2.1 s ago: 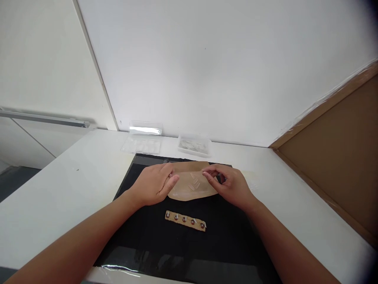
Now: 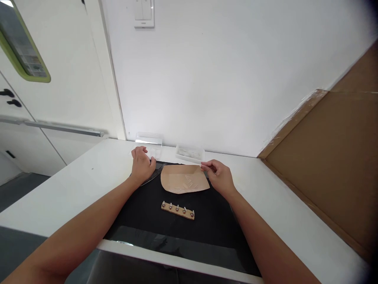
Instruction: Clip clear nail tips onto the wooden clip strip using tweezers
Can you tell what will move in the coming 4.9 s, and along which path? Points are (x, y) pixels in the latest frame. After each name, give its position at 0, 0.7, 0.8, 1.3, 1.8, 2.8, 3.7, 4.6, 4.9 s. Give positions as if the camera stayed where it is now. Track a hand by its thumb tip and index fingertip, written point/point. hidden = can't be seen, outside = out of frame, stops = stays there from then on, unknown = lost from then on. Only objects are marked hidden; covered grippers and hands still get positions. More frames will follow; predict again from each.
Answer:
black nail file: (151, 179) (151, 179) (151, 179) (149, 180) (151, 171) (157, 154) (177, 166) (177, 172) (180, 173)
clear nail tip: (201, 164) (210, 161) (210, 161) (205, 162) (197, 169) (194, 173) (192, 167) stops
left hand: (152, 158)/(149, 152) (146, 156)/(143, 149) (147, 156)/(143, 149) (156, 167)/(154, 162) (159, 174)/(155, 173) (154, 157)/(154, 163) (172, 168)/(174, 170) (180, 173)/(181, 179) (184, 171)/(189, 179)
right hand: (204, 164)/(202, 164) (211, 162)/(211, 161) (211, 162)/(211, 161) (206, 165)/(205, 164) (199, 170)/(199, 171) (195, 173)/(196, 176) (194, 167)/(193, 171) stops

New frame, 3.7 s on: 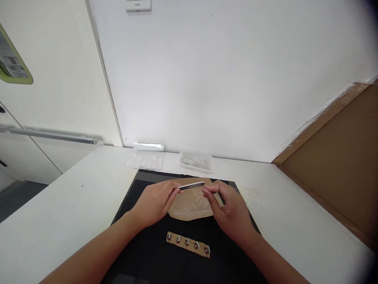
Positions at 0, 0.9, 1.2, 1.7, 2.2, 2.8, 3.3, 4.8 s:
black nail file: (184, 187) (185, 197) (188, 199) (188, 196) (187, 193) (187, 191) (188, 189) (182, 184)
clear nail tip: (203, 188) (201, 189) (202, 190) (196, 191) (196, 186) (196, 186) stops
left hand: (178, 191)/(180, 191) (188, 199)/(190, 205) (194, 197)/(199, 204) (192, 196)/(191, 212) (188, 195)/(189, 210) (188, 194)/(188, 209) (187, 194)/(187, 208) (183, 191)/(185, 179)
right hand: (206, 189)/(205, 192) (206, 192)/(204, 194) (206, 192)/(204, 196) (201, 189)/(202, 196) (199, 188)/(200, 195) (198, 187)/(200, 195) (198, 186)/(199, 194) (199, 185)/(201, 184)

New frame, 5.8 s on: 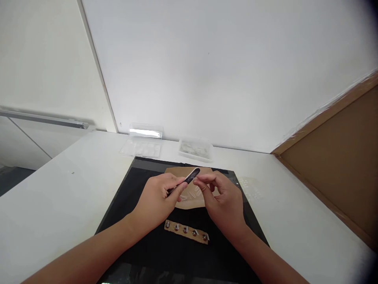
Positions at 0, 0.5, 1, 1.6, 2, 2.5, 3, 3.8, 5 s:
black nail file: (185, 181) (186, 179) (185, 178) (188, 175) (186, 177) (186, 177) (187, 177) (187, 176) (146, 181)
left hand: (185, 184)/(191, 188) (184, 183)/(189, 185) (183, 182)/(188, 185) (182, 183)/(186, 188) (182, 183)/(185, 187) (182, 185)/(187, 189) (183, 185)/(189, 186) (181, 185)/(185, 188) (158, 166)/(158, 169)
right hand: (197, 179)/(198, 179) (196, 180)/(194, 186) (194, 178)/(194, 186) (197, 175)/(197, 182) (195, 176)/(195, 184) (197, 175)/(198, 183) (196, 176)/(197, 184) (196, 177)/(196, 185) (191, 181)/(193, 183)

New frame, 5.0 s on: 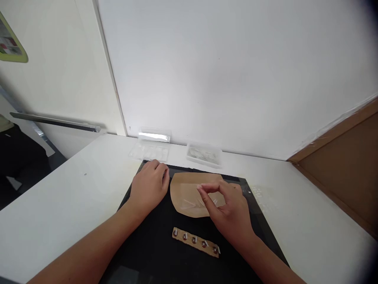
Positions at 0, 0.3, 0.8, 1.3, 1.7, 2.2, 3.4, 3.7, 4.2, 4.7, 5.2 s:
black nail file: (144, 195) (133, 198) stops
clear nail tip: (198, 186) (196, 187) (198, 193) (198, 199) (197, 199) (182, 224) (174, 230) stops
left hand: (166, 171)/(166, 174) (193, 188)/(198, 190) (198, 194)/(198, 193) (200, 198)/(197, 194) (199, 200)/(192, 187) (184, 179)/(181, 183) (184, 185)/(183, 187) (184, 185)/(183, 187) (183, 184)/(182, 187) (177, 175)/(183, 176) (178, 183)/(181, 170)
right hand: (200, 188)/(203, 190) (199, 191)/(202, 192) (201, 195)/(202, 195) (196, 202)/(203, 203) (195, 203)/(198, 201) (172, 240)/(186, 222) (167, 245)/(180, 227) (167, 246)/(180, 226) (167, 250)/(180, 222) (220, 182)/(209, 177) (205, 191)/(202, 192)

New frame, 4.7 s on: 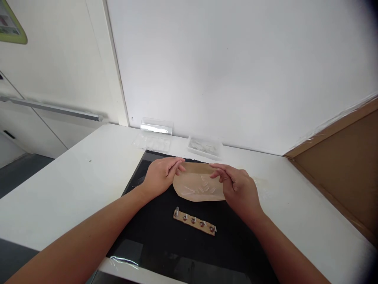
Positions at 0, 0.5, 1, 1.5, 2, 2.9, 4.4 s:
clear nail tip: (189, 189) (189, 189) (189, 189) (182, 187) (183, 188) (199, 177) (205, 177)
left hand: (180, 162)/(185, 164) (181, 170)/(184, 158) (178, 167)/(179, 156) (176, 164)/(171, 154) (176, 165)/(171, 156) (202, 190)/(198, 179) (184, 168)/(184, 165)
right hand: (221, 170)/(210, 166) (206, 178)/(203, 180) (190, 183)/(192, 185) (183, 186)/(184, 185) (184, 188)/(185, 188) (198, 171)/(199, 174) (209, 175)/(206, 177)

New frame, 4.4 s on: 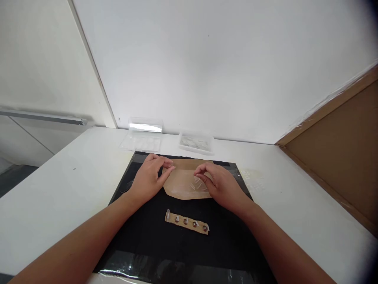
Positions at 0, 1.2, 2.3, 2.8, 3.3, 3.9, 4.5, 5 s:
left hand: (173, 168)/(172, 165) (174, 172)/(174, 169) (171, 169)/(171, 166) (173, 172)/(174, 169) (173, 172)/(175, 170) (175, 173)/(177, 169) (177, 173)/(179, 172) (175, 172)/(176, 171)
right hand: (200, 173)/(197, 175) (202, 184)/(198, 190) (208, 179)/(203, 185) (201, 174)/(199, 180) (195, 173)/(192, 178) (209, 168)/(210, 168) (207, 171)/(206, 172) (207, 172)/(206, 175)

